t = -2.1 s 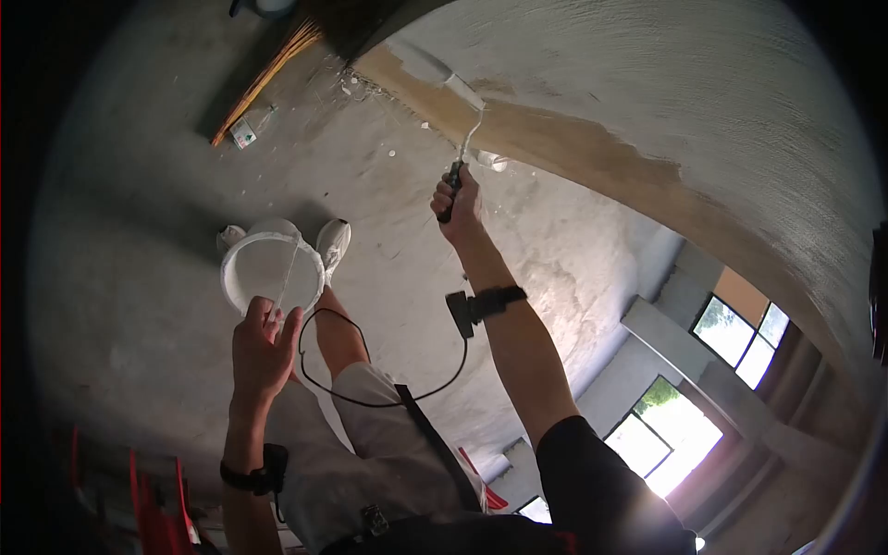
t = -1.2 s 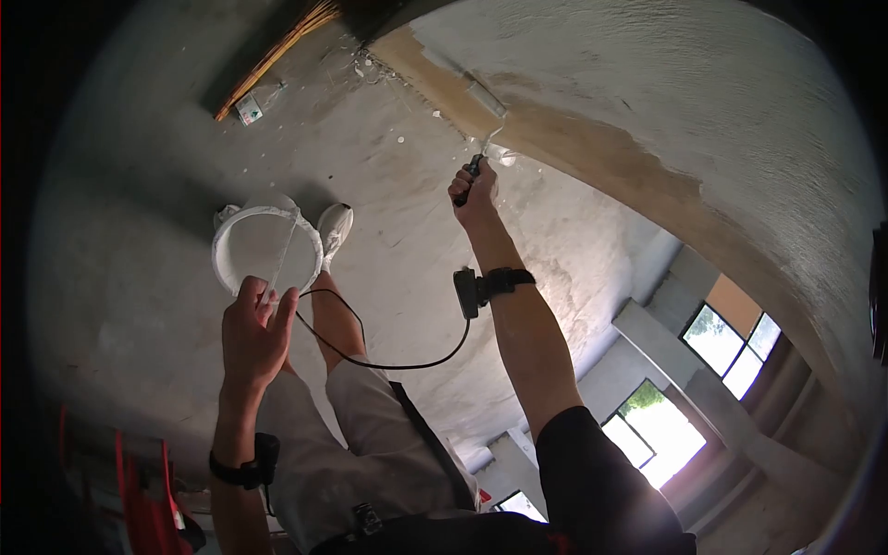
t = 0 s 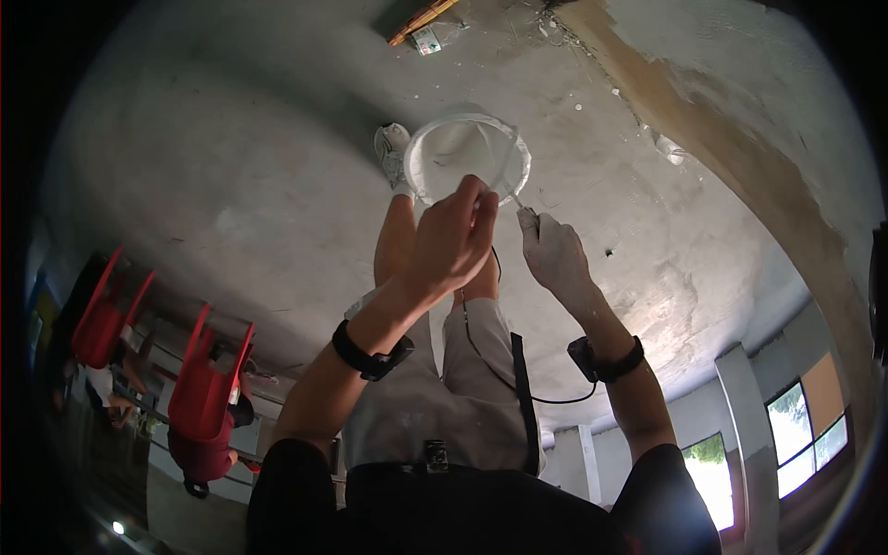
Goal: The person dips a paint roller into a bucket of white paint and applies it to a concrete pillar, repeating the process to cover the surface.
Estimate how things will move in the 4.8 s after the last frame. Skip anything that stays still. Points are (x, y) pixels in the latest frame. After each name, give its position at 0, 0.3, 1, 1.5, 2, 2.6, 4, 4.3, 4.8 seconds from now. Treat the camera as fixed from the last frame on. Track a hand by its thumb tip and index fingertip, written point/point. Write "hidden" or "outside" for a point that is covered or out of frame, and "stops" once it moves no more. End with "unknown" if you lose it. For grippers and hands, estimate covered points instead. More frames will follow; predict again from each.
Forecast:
white paint bucket: (466, 157) (453, 164) (440, 163) (459, 160) (433, 130) (438, 136) (422, 123) (439, 133) (452, 143)
small paint roller: (509, 191) (498, 188) (492, 190) (510, 185) (536, 179) (648, 128) (720, 169) (761, 217) (730, 177)
left hand: (494, 197)/(483, 206) (490, 206)/(478, 213) (474, 199)/(462, 208) (483, 194)/(472, 200) (445, 153)/(438, 163) (444, 156)/(440, 172) (422, 144)/(419, 162) (440, 153)/(434, 170) (452, 164)/(448, 179)
right hand: (521, 217)/(536, 235) (513, 210)/(532, 227) (508, 225)/(531, 220) (546, 230)/(570, 238) (580, 246)/(602, 258) (645, 176)/(642, 194) (691, 199)/(674, 201) (723, 247)/(704, 235) (696, 179)/(669, 180)

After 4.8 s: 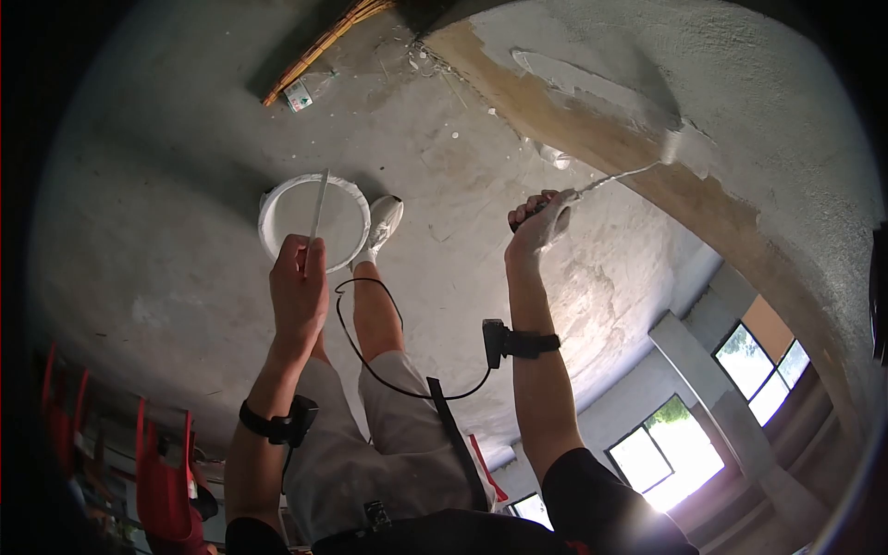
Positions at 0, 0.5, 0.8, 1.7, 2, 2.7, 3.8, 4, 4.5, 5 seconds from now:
white paint bucket: (315, 218) (303, 224) (287, 219) (268, 200) (284, 200) (292, 211) (247, 206) (246, 199) (234, 201) (211, 210)
small paint roller: (613, 178) (538, 126) (515, 109) (574, 150) (647, 211) (557, 137) (478, 88) (502, 98) (440, 71) (496, 74)
left hand: (318, 240)/(318, 255) (308, 244)/(311, 260) (290, 241)/(292, 256) (264, 218)/(269, 232) (276, 214)/(279, 228) (284, 226)/(286, 237) (244, 219)/(248, 232) (241, 213)/(247, 226) (233, 216)/(239, 229) (213, 228)/(219, 240)
right hand: (576, 190)/(547, 197) (509, 153)/(490, 175) (484, 139)/(470, 157) (550, 181)/(533, 205) (631, 250)/(597, 254) (538, 165)/(513, 185) (475, 114)/(460, 136) (500, 128)/(478, 150) (440, 86)/(427, 106) (504, 117)/(477, 138)

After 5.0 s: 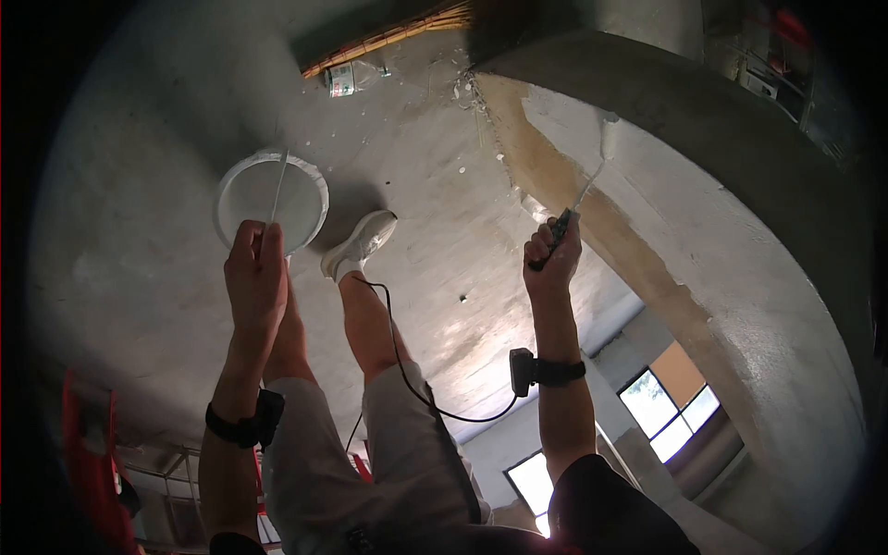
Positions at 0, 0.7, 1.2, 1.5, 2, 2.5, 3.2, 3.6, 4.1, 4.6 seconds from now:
white paint bucket: (271, 201) (273, 212) (318, 205) (315, 199) (302, 209) (335, 194) (349, 206) (356, 197) (330, 205) (335, 206)
small paint roller: (590, 182) (507, 128) (565, 175) (531, 153) (529, 154) (626, 257) (700, 367) (670, 308) (582, 209) (610, 234)
left hand: (273, 227)/(272, 242) (276, 234)/(277, 245) (317, 233)/(314, 245) (317, 228)/(314, 241) (302, 230)/(302, 240) (333, 222)/(329, 236) (346, 230)/(339, 234) (351, 225)/(344, 232) (328, 230)/(323, 237) (335, 229)/(330, 238)
right hand: (580, 217)/(556, 226) (497, 140)/(484, 156) (557, 198)/(536, 212) (522, 171)/(504, 188) (521, 171)/(507, 188) (618, 291)/(596, 297) (683, 397)/(663, 399) (648, 347)/(628, 351) (569, 234)/(549, 246) (593, 261)/(569, 270)

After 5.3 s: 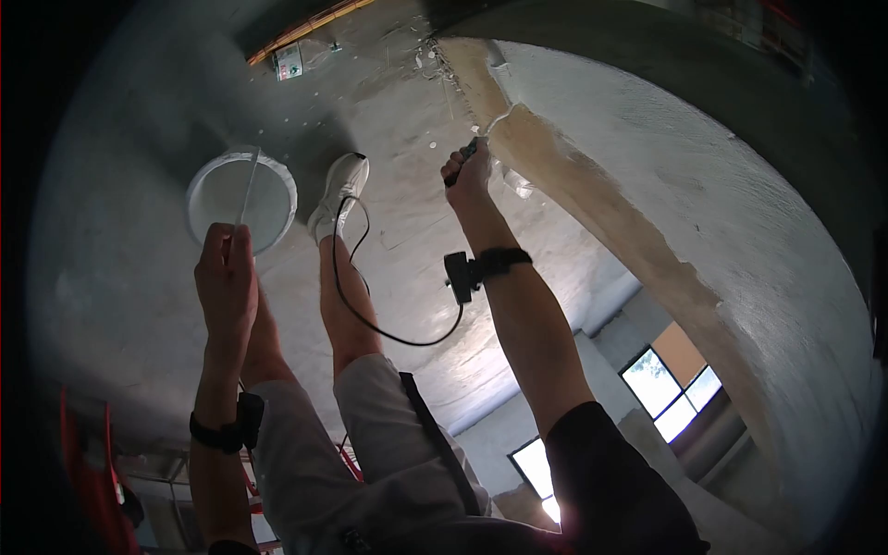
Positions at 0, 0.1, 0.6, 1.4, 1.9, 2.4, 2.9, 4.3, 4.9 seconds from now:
white paint bucket: (241, 201) (238, 202) (241, 179) (279, 164) (274, 169) (272, 157) (277, 173) (281, 187) (295, 168)
small paint roller: (495, 121) (488, 118) (584, 192) (616, 225) (502, 133) (598, 214) (541, 175) (503, 143) (633, 265)
left hand: (241, 227)/(241, 239) (239, 227)/(239, 239) (231, 201)/(234, 214) (269, 187)/(267, 196) (270, 194)/(268, 204) (270, 183)/(268, 195) (274, 199)/(270, 212) (281, 209)/(277, 221) (299, 196)/(293, 212)
right hand: (487, 135)/(469, 152) (481, 130)/(465, 147) (576, 233)/(552, 247) (601, 273)/(576, 285) (495, 151)/(478, 168) (586, 258)/(562, 272) (530, 204)/(507, 221) (496, 155)/(482, 169) (618, 309)/(593, 318)

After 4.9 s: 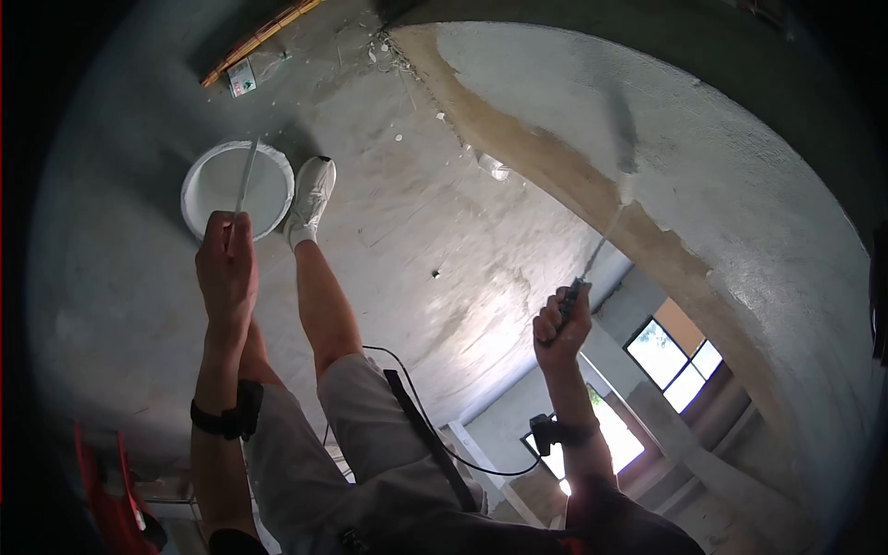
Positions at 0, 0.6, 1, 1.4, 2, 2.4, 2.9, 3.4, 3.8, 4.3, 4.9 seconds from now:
white paint bucket: (237, 189) (224, 210) (212, 202) (209, 190) (205, 202) (207, 188) (212, 194) (217, 186) (221, 191) (222, 194) (292, 413)
small paint roller: (604, 239) (458, 127) (518, 170) (462, 110) (455, 111) (465, 116) (435, 104) (456, 111) (415, 84) (516, 163) (563, 384)
left hand: (243, 214)/(242, 229) (229, 234)/(230, 246) (218, 226)/(220, 239) (215, 213)/(217, 226) (209, 220)/(211, 232) (212, 212)/(214, 225) (215, 212)/(218, 226) (219, 210)/(221, 222) (222, 212)/(225, 225) (223, 215)/(225, 229) (309, 443)/(266, 430)
right hand: (591, 287)/(563, 299) (455, 135)/(448, 148) (522, 204)/(504, 219) (461, 130)/(451, 152) (453, 138)/(435, 161) (465, 145)/(442, 167) (431, 124)/(412, 147) (453, 137)/(427, 161) (409, 106)/(392, 127) (510, 207)/(481, 227) (553, 405)/(539, 422)

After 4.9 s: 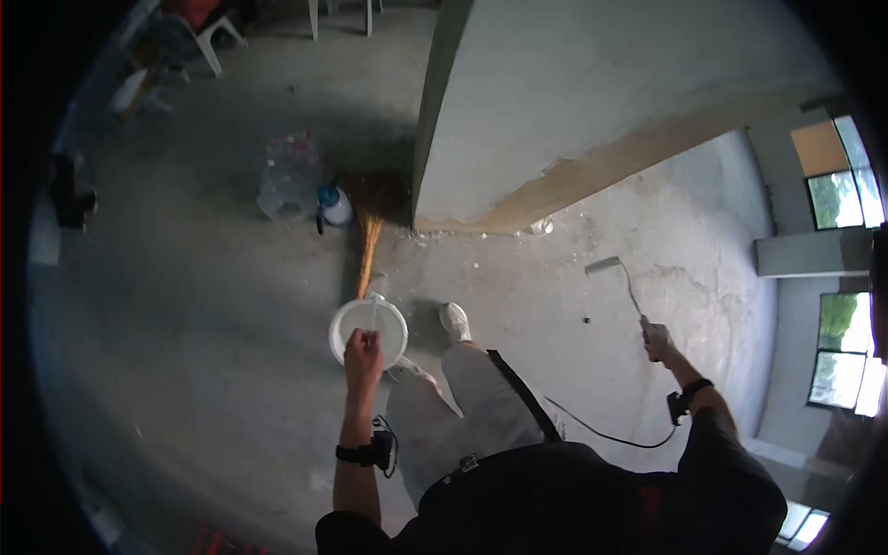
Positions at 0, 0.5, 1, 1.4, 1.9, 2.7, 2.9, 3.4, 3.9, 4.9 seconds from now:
white paint bucket: (369, 325) (425, 350) (526, 363) (573, 356) (586, 349) (575, 343) (571, 339) (575, 336) (570, 338) (563, 334)
small paint roller: (631, 294) (675, 335) (567, 353) (589, 349) (585, 335) (622, 328) (623, 329) (622, 322) (611, 316) (605, 282)
left hand: (376, 333)/(371, 342) (415, 337)/(406, 341) (520, 361)/(515, 365) (566, 347)/(561, 352) (579, 350)/(577, 351) (568, 330)/(563, 334) (564, 329)/(559, 332) (565, 327)/(561, 330) (560, 327)/(555, 330) (549, 319)/(543, 326)
right hand: (642, 316)/(648, 338) (678, 366)/(673, 387) (601, 394)/(592, 388) (616, 361)/(617, 362) (604, 348)/(601, 346) (642, 350)/(640, 357) (643, 348)/(640, 355) (642, 346)/(639, 354) (632, 336)/(630, 344) (622, 317)/(617, 309)

